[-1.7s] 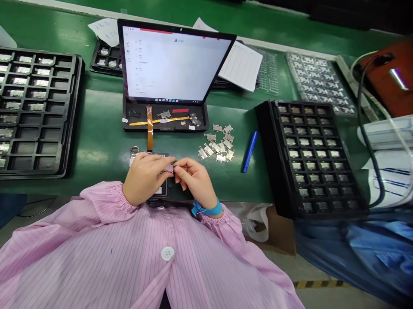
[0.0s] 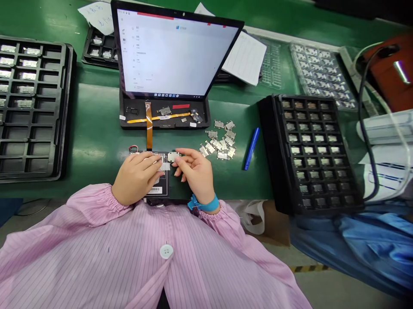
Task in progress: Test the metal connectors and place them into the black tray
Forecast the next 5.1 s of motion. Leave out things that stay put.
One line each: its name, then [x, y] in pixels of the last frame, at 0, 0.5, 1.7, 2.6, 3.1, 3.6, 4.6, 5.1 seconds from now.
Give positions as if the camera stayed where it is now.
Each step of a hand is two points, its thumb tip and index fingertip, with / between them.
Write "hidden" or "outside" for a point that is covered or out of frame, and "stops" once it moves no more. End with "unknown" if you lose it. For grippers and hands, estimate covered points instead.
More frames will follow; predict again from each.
metal connector: [173, 156] [172, 157] hidden [172, 157] [172, 157] [172, 157] [172, 157] [174, 167]
left hand: [161, 170]/[164, 164] [161, 170]/[164, 164] [177, 159]/[177, 156] [163, 166]/[162, 156] [162, 166]/[162, 156] [163, 165]/[162, 155] [160, 165]/[162, 150] [168, 169]/[170, 160]
right hand: [175, 157]/[176, 150] [173, 157]/[174, 151] [179, 157]/[180, 149] [181, 157]/[181, 150] [182, 157]/[180, 151] [182, 157]/[179, 152] [176, 164]/[163, 161] [178, 167]/[174, 167]

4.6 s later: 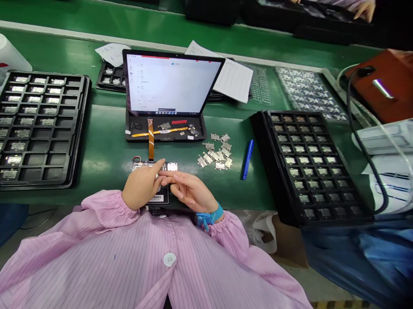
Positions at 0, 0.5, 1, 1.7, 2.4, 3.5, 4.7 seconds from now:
metal connector: [172, 167] [174, 177] [183, 181] [192, 192] [190, 188] [189, 188] [190, 181]
left hand: [162, 175]/[163, 161] [169, 179]/[171, 170] [180, 181]/[181, 182] [193, 193]/[187, 193] [189, 188]/[183, 186] [195, 183]/[188, 184] [182, 189]/[188, 185]
right hand: [176, 173]/[164, 171] [178, 177]/[174, 177] [199, 183]/[200, 189] [192, 189]/[196, 199] [195, 185]/[192, 193] [193, 187]/[195, 197] [204, 156]/[202, 158]

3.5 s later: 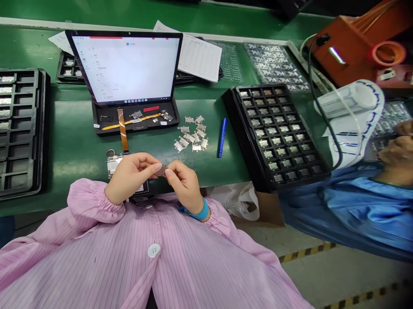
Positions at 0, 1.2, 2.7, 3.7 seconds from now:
black compartment tray: [13, 130] [13, 130] outside hidden
metal connector: [162, 171] [166, 165] [170, 149] [168, 150]
left hand: [166, 165]/[162, 168] [160, 175]/[166, 170] [8, 190]/outside unknown
right hand: [167, 170]/[170, 179] [178, 139]/[176, 141] [172, 153]/[176, 151] [172, 153]/[174, 150]

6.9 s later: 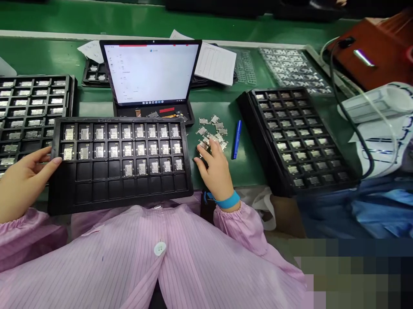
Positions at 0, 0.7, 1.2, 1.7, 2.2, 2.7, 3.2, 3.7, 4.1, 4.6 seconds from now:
black compartment tray: [121, 163] [124, 165] [123, 162] [135, 162] stops
metal connector: [128, 170] [128, 170] [128, 170] [128, 170] [128, 170] [136, 168] [133, 176] [136, 186] stops
metal connector: [142, 168] [142, 168] [142, 168] [142, 168] [142, 168] [145, 167] [134, 181] [136, 192] [137, 189] [137, 185]
left hand: [62, 160]/[53, 149] [69, 158]/[64, 156] unknown
right hand: [196, 158]/[196, 147] [189, 165]/[190, 159] [195, 164]/[196, 156] [198, 164]/[198, 156] [179, 166]/[174, 162] [156, 169]/[153, 170] [155, 176]/[153, 162] [159, 182]/[160, 182] [157, 183]/[164, 190] [158, 182]/[165, 190]

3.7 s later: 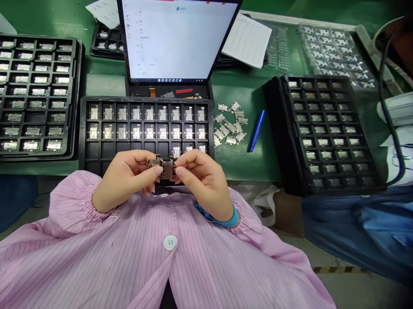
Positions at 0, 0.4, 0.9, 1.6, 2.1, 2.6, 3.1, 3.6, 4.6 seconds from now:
metal connector: [156, 167] [155, 167] [156, 166] [155, 163] [133, 162] [148, 168] hidden hidden hidden
metal connector: [168, 171] [167, 168] [166, 166] [164, 161] [157, 164] [161, 167] hidden hidden hidden
metal connector: [176, 152] [176, 152] [176, 152] [176, 152] [176, 152] [176, 152] [175, 152] [178, 153] [173, 163]
metal connector: [189, 151] [189, 151] [189, 151] [189, 151] [189, 151] [189, 151] [189, 152] [190, 154] [184, 164]
left hand: [164, 168]/[162, 169] [160, 160]/[160, 173] [154, 163]/[165, 167] [155, 160]/[167, 163] [137, 162]/[134, 159] [150, 170]/[150, 168] [173, 159]/[171, 154] [176, 154]/[177, 151] [180, 165]/[167, 157]
right hand: [176, 167]/[176, 166] [172, 168]/[179, 176] [174, 167]/[180, 176] [174, 163]/[179, 172] [165, 167]/[168, 174] [165, 169]/[169, 176] [193, 150]/[191, 147] [193, 154]/[190, 151] [190, 163]/[190, 155]

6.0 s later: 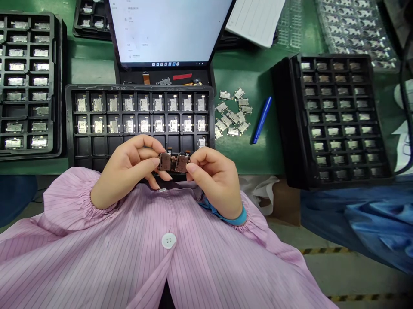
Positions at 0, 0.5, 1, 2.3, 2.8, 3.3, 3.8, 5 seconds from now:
metal connector: [165, 162] [125, 164] [130, 168] stops
metal connector: [182, 163] [174, 166] stops
metal connector: [201, 143] [201, 143] [204, 146] [172, 163] [174, 164] [179, 166] [176, 164] [188, 165]
metal connector: [128, 125] [128, 125] [118, 129] [160, 162] [162, 163] [164, 166] [162, 165] [113, 168]
left hand: [162, 157]/[160, 151] [130, 164]/[124, 158] [126, 139]/[125, 134] [169, 162]/[156, 155] [172, 162]/[158, 156] [166, 158]/[160, 155] [163, 157]/[160, 156] [118, 166]/[113, 164]
right hand: [187, 162]/[194, 171] [197, 151]/[198, 152] [204, 148]/[203, 140] [175, 161]/[181, 166] [172, 160]/[183, 166] [178, 162]/[191, 165] [174, 161]/[187, 165] [197, 149]/[203, 154]

